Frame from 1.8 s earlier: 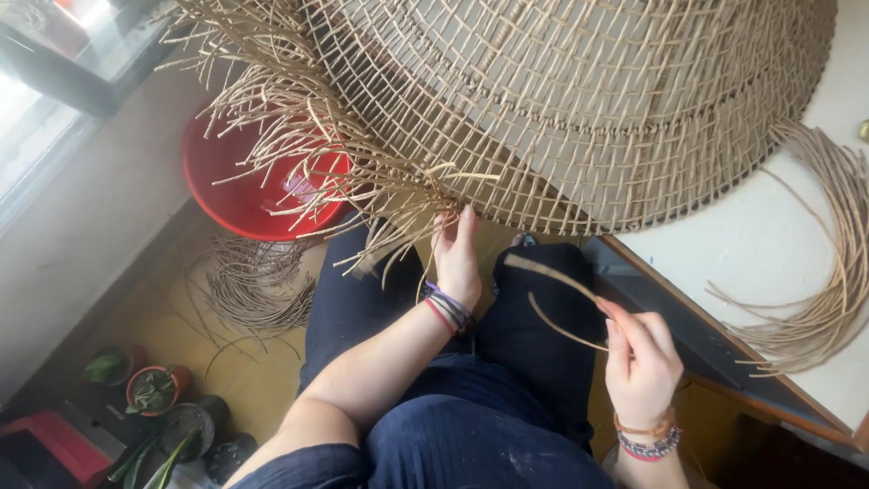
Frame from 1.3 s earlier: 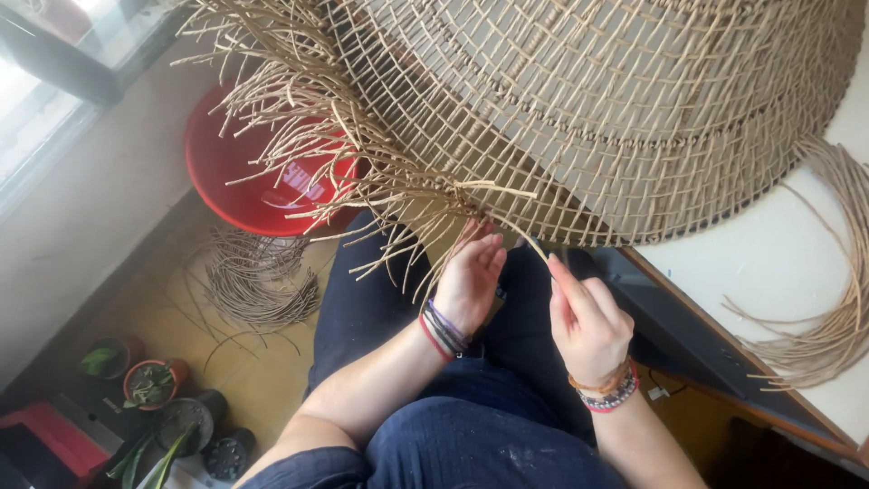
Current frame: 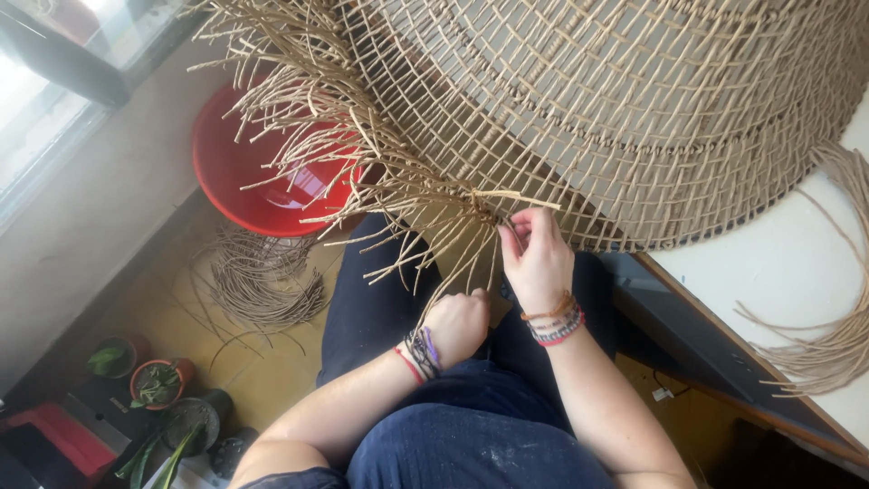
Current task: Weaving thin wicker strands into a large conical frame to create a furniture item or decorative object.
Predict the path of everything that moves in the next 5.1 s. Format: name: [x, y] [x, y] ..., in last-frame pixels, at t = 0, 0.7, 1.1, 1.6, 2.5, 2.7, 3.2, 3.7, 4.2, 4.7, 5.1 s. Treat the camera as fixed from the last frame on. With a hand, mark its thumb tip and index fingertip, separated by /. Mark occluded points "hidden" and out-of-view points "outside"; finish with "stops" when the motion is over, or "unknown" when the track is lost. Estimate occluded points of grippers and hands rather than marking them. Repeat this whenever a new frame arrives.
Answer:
thin wicker strand: [497, 234] [516, 245] [497, 253] [489, 240] [491, 247] [515, 263] [489, 260] [489, 260] [489, 260] hidden hidden
thin wicker strand: hidden hidden hidden hidden hidden hidden hidden [864, 364] outside [621, 352] [584, 326]
left hand: [484, 306]/[477, 312] [524, 218]/[514, 217] [518, 267]/[512, 256] [479, 187]/[497, 204] [468, 265]/[493, 282] [452, 288]/[494, 255] [643, 349]/[649, 358] [704, 372]/[707, 382] [731, 356]/[744, 357] [557, 194]/[578, 212] [538, 244]/[562, 239]
right hand: [500, 227]/[515, 220] [518, 251]/[524, 237] [508, 271]/[498, 263] [507, 252]/[495, 275] [490, 331]/[490, 321] [511, 345]/[513, 334] [709, 362]/[715, 357] [841, 362]/[845, 368] outside [679, 424]/[656, 408] [665, 300]/[650, 313]

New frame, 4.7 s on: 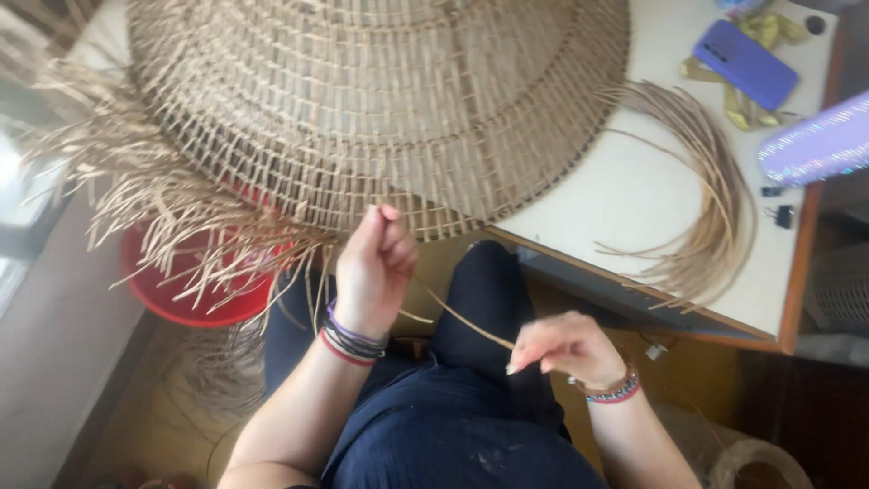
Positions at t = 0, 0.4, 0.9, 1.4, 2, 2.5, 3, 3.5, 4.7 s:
thin wicker strand: [468, 323] [424, 316] [393, 314] [388, 310] [425, 269] [371, 251] [370, 272] [360, 262] [354, 260]
left hand: [370, 206]/[389, 215] [371, 254]/[392, 242] [358, 263]/[384, 263] [363, 262]/[382, 253] [385, 246]/[363, 232] [413, 259]/[412, 242] [413, 338]/[403, 350] [379, 240]/[367, 216] [313, 208]/[338, 215]
right hand: [539, 370]/[523, 364] [504, 262]/[494, 279] [431, 302]/[425, 316] [438, 323]/[428, 334] [439, 280]/[426, 265] [381, 254]/[378, 236] [401, 305]/[384, 293] [386, 268]/[382, 260] [395, 280]/[402, 283]

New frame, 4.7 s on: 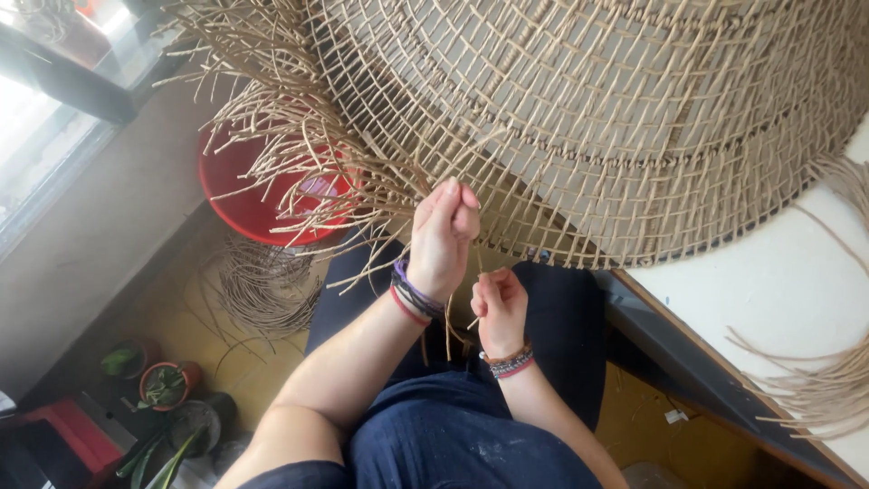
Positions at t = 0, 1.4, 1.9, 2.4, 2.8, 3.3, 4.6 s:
thin wicker strand: [477, 253] [460, 261] [474, 264] [474, 264] hidden hidden hidden
thin wicker strand: hidden hidden hidden hidden hidden outside [527, 305]
left hand: [452, 184]/[476, 200] [460, 286]/[468, 307] [446, 279]/[449, 312] [379, 246]/[463, 198] [623, 337]/[632, 329] [695, 393]/[706, 389] [523, 273]/[557, 272]
right hand: [482, 275]/[489, 281] [454, 340]/[460, 309] [494, 187]/[514, 139] [530, 232]/[542, 190] [710, 357]/[717, 347] outside [527, 307]/[514, 326]

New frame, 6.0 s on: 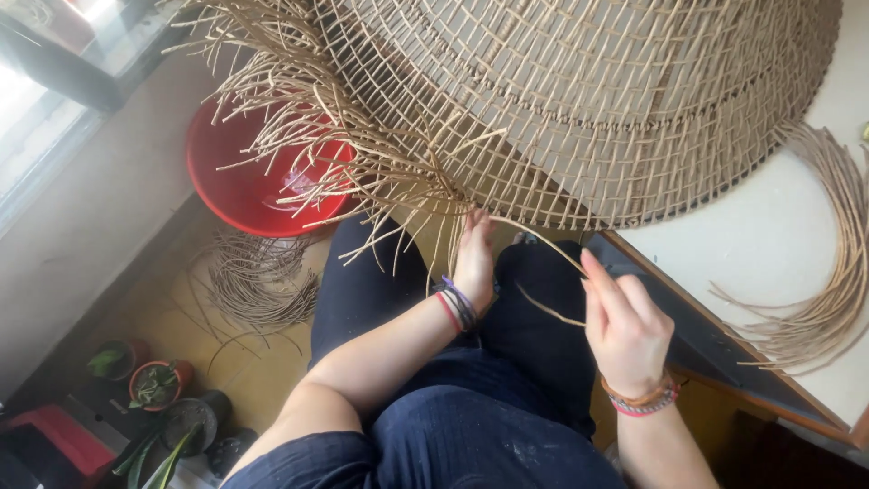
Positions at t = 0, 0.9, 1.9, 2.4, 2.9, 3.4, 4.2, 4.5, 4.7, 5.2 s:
thin wicker strand: [570, 259] [502, 240] [504, 228] [482, 232] [479, 229] [480, 237] [487, 255] [487, 255] [487, 255] hidden
left hand: [487, 219]/[475, 209] [483, 294]/[493, 307] [511, 250]/[490, 246] [449, 168]/[467, 178] [459, 152]/[483, 165] [481, 273]/[490, 281] [430, 182]/[427, 218] [415, 194]/[459, 212] [505, 292]/[528, 213] [685, 336]/[697, 330]
right hand: [588, 281]/[581, 259] [504, 277]/[492, 276] [509, 252]/[501, 247] [484, 249]/[492, 264] [480, 255]/[486, 265] [474, 310]/[476, 295] [496, 183]/[509, 135] [520, 207]/[529, 165] [581, 264]/[589, 232] [808, 339]/[812, 326]

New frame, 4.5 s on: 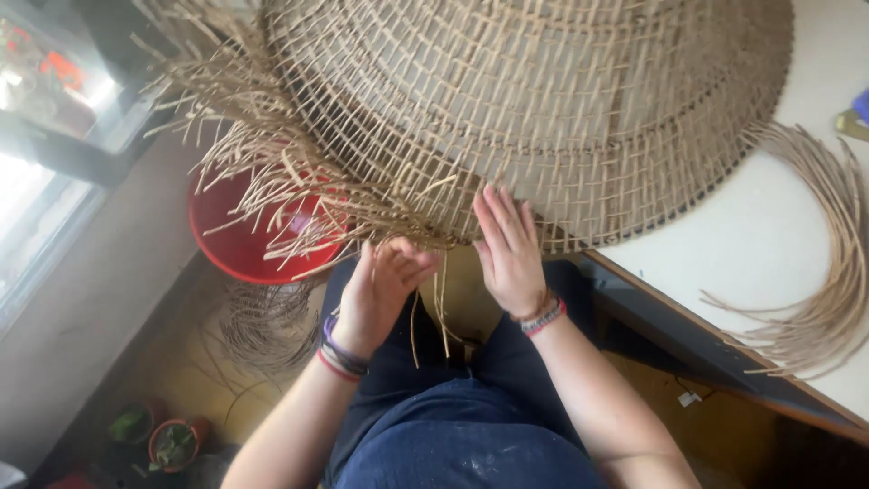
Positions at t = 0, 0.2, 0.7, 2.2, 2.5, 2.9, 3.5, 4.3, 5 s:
thin wicker strand: hidden hidden outside [530, 320] [498, 319] [528, 323] [519, 289] [462, 275] [454, 265]
left hand: [362, 238]/[408, 250] [430, 327]/[460, 247] [630, 352]/[641, 344] [497, 269]/[515, 280] [474, 259]/[491, 262] [455, 266]/[470, 262] [452, 258]/[451, 252] [467, 332]/[461, 337] [454, 242]/[435, 215]
right hand: [472, 237]/[472, 198] [532, 287]/[534, 256] [787, 339]/[787, 325] [548, 344]/[537, 334] [504, 353]/[495, 351] [533, 347]/[528, 346] [513, 301]/[513, 285] [463, 298]/[449, 298] [452, 270]/[451, 263]

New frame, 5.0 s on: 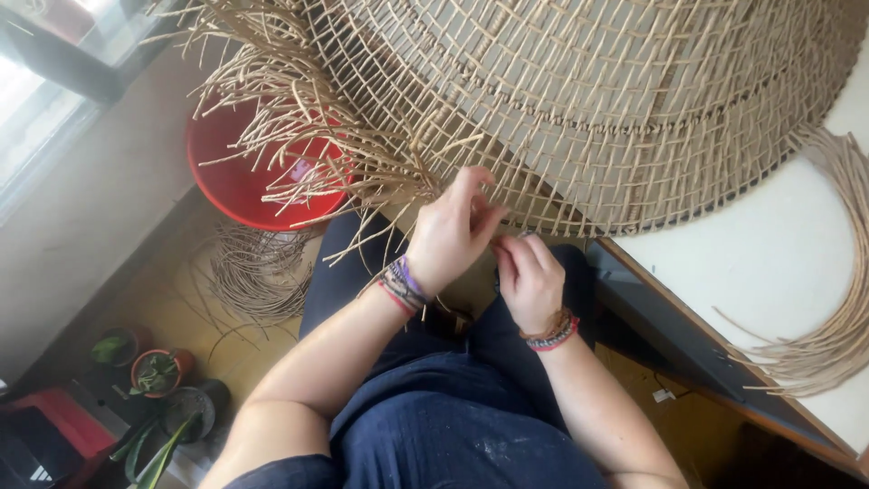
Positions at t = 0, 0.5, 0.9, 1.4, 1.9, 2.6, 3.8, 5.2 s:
thin wicker strand: [494, 238] [482, 269] [477, 244] [477, 246] [474, 237] [465, 251] stops
thin wicker strand: hidden hidden hidden hidden hidden hidden [857, 323] [514, 268]
left hand: [503, 214]/[488, 181] [484, 269]/[501, 224] [448, 146]/[455, 202] [429, 108]/[453, 167] [505, 297]/[502, 298] [557, 344]/[550, 325] [720, 344]/[734, 330] [510, 249]/[530, 284]
right hand: [493, 243]/[493, 235] [509, 255]/[490, 263] [487, 259]/[475, 285] [471, 266]/[467, 291] [493, 333]/[487, 336] [567, 258]/[561, 260] [840, 348]/[858, 349] [522, 305]/[515, 310]

